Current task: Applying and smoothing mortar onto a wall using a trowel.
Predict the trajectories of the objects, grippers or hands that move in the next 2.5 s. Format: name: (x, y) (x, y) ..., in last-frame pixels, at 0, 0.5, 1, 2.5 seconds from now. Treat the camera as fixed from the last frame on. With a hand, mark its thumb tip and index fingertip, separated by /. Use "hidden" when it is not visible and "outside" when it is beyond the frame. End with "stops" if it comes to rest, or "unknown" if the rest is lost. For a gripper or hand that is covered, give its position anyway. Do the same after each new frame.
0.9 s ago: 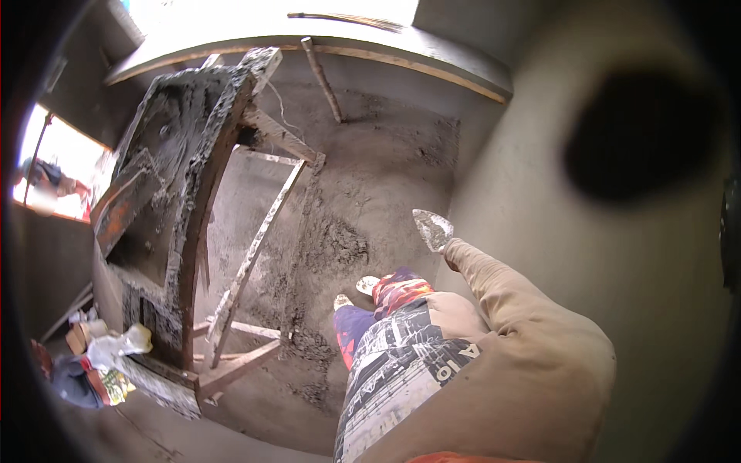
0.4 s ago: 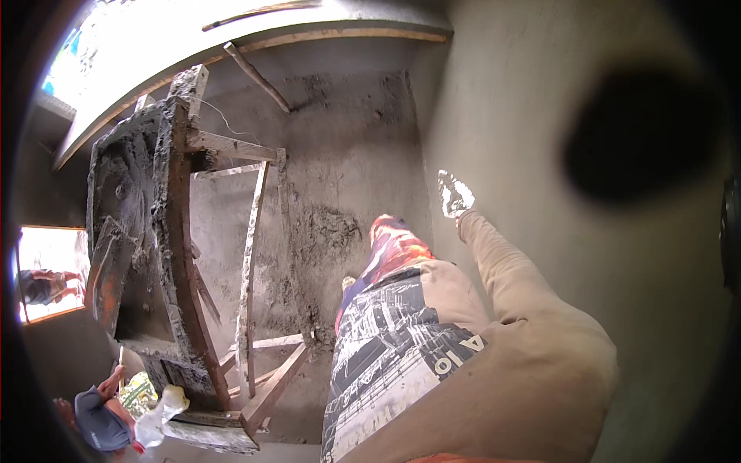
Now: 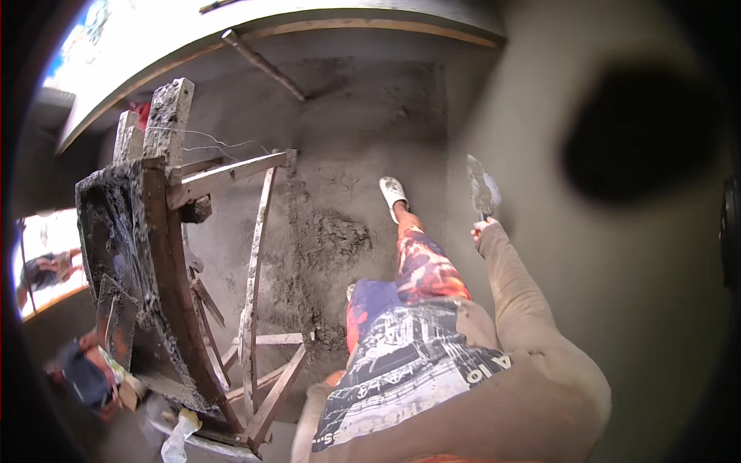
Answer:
pointed metal trowel: (483, 190) (464, 193) (465, 164) (410, 119)
left hand: (345, 380)/(349, 379) (264, 229)/(253, 232) (245, 212)/(234, 215) (232, 217)/(219, 222)
right hand: (474, 225)/(477, 221) (462, 213)/(459, 218) (441, 188)/(447, 187) (408, 125)/(402, 122)

